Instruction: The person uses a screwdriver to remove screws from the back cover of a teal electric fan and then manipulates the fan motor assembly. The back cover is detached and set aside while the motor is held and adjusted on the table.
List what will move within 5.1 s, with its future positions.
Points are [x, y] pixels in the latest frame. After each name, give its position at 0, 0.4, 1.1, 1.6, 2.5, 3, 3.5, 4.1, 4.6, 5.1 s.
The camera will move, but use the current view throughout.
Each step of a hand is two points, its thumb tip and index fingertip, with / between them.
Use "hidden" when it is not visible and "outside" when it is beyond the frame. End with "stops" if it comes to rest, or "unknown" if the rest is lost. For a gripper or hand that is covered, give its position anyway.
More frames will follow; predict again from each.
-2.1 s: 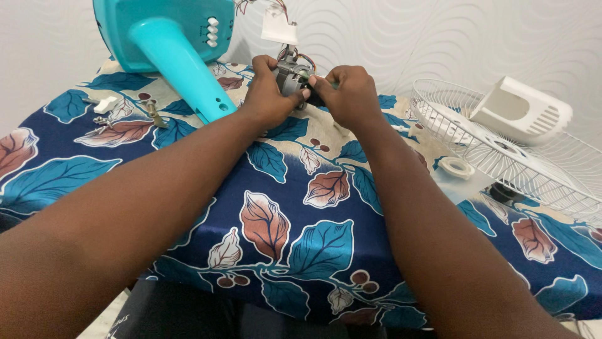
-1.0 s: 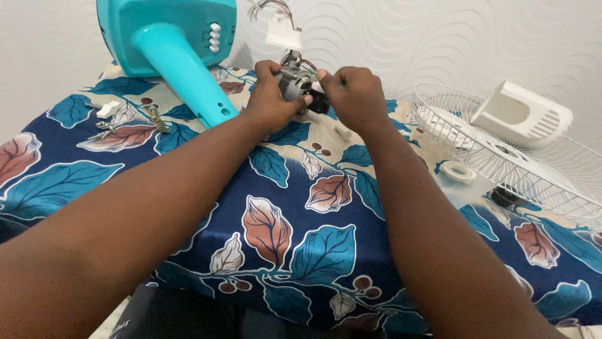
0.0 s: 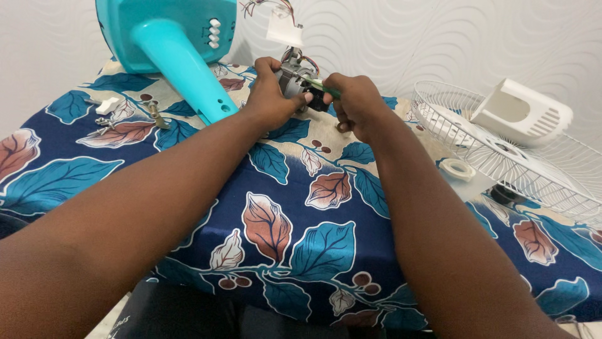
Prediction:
left hand: [308, 97]/[276, 66] [308, 97]/[276, 66] [310, 99]/[277, 66] [308, 102]/[277, 62] [302, 94]/[296, 70] [305, 97]/[299, 76] stops
right hand: [327, 82]/[330, 100] [329, 80]/[332, 98] [330, 82]/[336, 97] [336, 88]/[342, 102] [335, 83]/[338, 99] [336, 86]/[336, 102] [324, 84]/[333, 106] [325, 92]/[335, 95] [329, 90]/[331, 96] [334, 81]/[330, 95]

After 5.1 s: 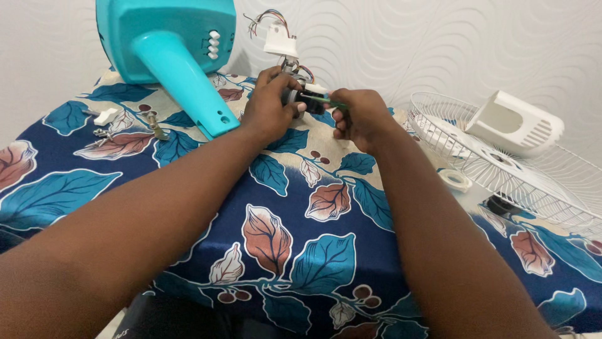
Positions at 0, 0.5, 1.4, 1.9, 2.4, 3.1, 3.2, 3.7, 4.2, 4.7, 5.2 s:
green screwdriver: [329, 102] [330, 108] [331, 103] [320, 104] [316, 109] [323, 112] [323, 113] [324, 113] [322, 113] [316, 105] [315, 102]
left hand: [302, 108]/[296, 87] [300, 108]/[295, 90] [300, 106]/[295, 87] [287, 111]/[296, 87] [294, 113]/[298, 85] stops
right hand: [331, 93]/[327, 107] [331, 96]/[326, 115] [319, 110]/[326, 103] [322, 110]/[323, 117] [321, 112]/[319, 126] [326, 106]/[317, 116] [325, 107]/[317, 117] [325, 107]/[319, 117] [324, 106]/[320, 122] [316, 108]/[320, 118] [316, 108]/[330, 119]

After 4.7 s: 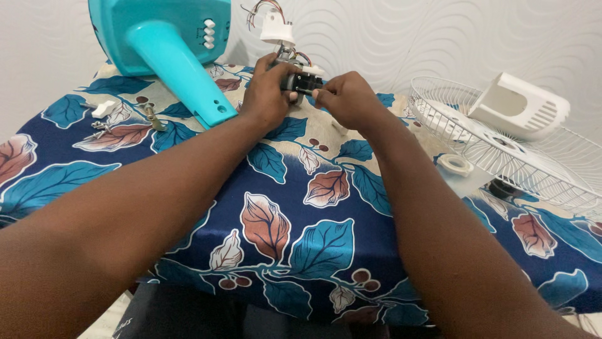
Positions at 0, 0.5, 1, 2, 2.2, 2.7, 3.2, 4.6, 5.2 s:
grey fan motor assembly with wires: [293, 82] [291, 79] [292, 77] [313, 86] [312, 84] [314, 81] [326, 80] [342, 90] [358, 88]
green screwdriver: [312, 91] [311, 88] [328, 66] [355, 67] [353, 67] [338, 60] [355, 55] [370, 57] [326, 62]
left hand: [292, 98]/[296, 72] [291, 98]/[295, 68] [287, 103]/[268, 58] [304, 108]/[296, 74] [305, 109]/[294, 76] [296, 104]/[298, 73] [301, 107]/[309, 70] [240, 28]/[245, 10] [182, 40]/[138, 60]
right hand: [313, 94]/[317, 105] [312, 94]/[327, 106] [300, 101]/[329, 88] [331, 108]/[349, 89] [319, 102]/[347, 85] [299, 109]/[339, 78] [315, 98]/[349, 76] [346, 84]/[368, 75] [316, 82]/[327, 82]

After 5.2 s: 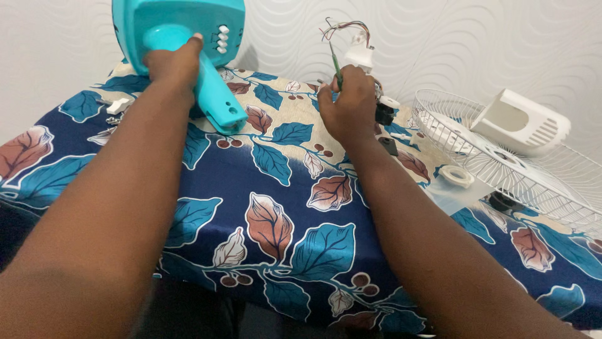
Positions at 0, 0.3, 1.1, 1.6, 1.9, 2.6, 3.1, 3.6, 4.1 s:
green screwdriver: [337, 67] [336, 67] [340, 67] [335, 69] [334, 74] [326, 77] [316, 83] [321, 95] [315, 109]
teal fan base with black bottom cover: [181, 42] [174, 15] [224, 7] [243, 34] [250, 45] [262, 57] [252, 62] stops
left hand: [197, 40]/[154, 58] [189, 18]/[159, 19] [213, 24]/outside [225, 50]/[206, 10] [225, 59]/[213, 28] [220, 67]/[220, 43] [171, 22]/[197, 36] [208, 63]/[160, 13] [281, 134]/[292, 120]
right hand: [326, 86]/[337, 87] [324, 87]/[336, 89] [324, 85]/[338, 91] [317, 89]/[332, 94] [315, 92]/[329, 96] [309, 95]/[322, 100] [315, 93]/[316, 98] [323, 101]/[325, 99] [321, 114]/[322, 114]

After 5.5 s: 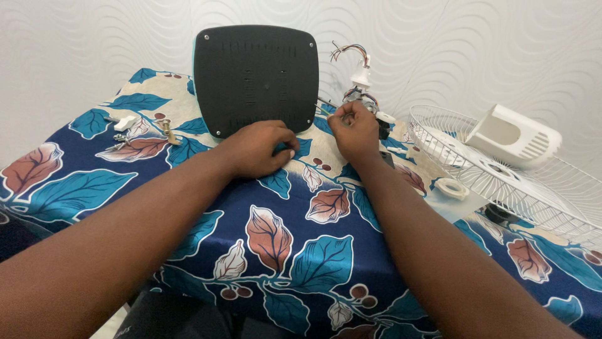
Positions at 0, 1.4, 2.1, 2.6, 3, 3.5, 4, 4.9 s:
green screwdriver: [346, 117] [324, 130] [331, 124] [332, 123] [328, 127] [330, 127] [332, 126] [335, 124]
left hand: [291, 156]/[295, 150] [300, 147]/[291, 143] [257, 87]/[256, 82] [219, 57]/[180, 52] [210, 53]/[203, 80] [216, 52]/[213, 89] [219, 52]/[214, 90] [219, 57]/[214, 93]
right hand: [332, 118]/[339, 116] [329, 132]/[332, 132] [329, 127]/[333, 129] [328, 125]/[330, 126] [325, 125]/[330, 129] [325, 122]/[332, 125] [325, 130]/[330, 125] [331, 115]/[334, 114]

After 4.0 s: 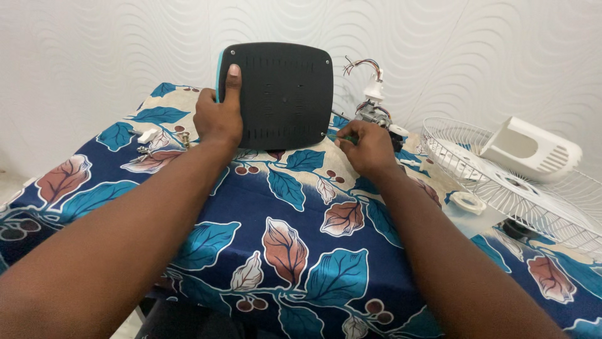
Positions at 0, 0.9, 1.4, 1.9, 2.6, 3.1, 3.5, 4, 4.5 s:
green screwdriver: [344, 138] [347, 137] [347, 137] [347, 135] [348, 136] [345, 140] [336, 143] stops
right hand: [337, 143]/[341, 137] [343, 127]/[346, 126] [344, 132]/[348, 122] [343, 131]/[347, 124] [345, 139]/[345, 122] [344, 133]/[344, 128] [337, 138]/[339, 131] [334, 137]/[339, 140] [333, 145]/[339, 137]

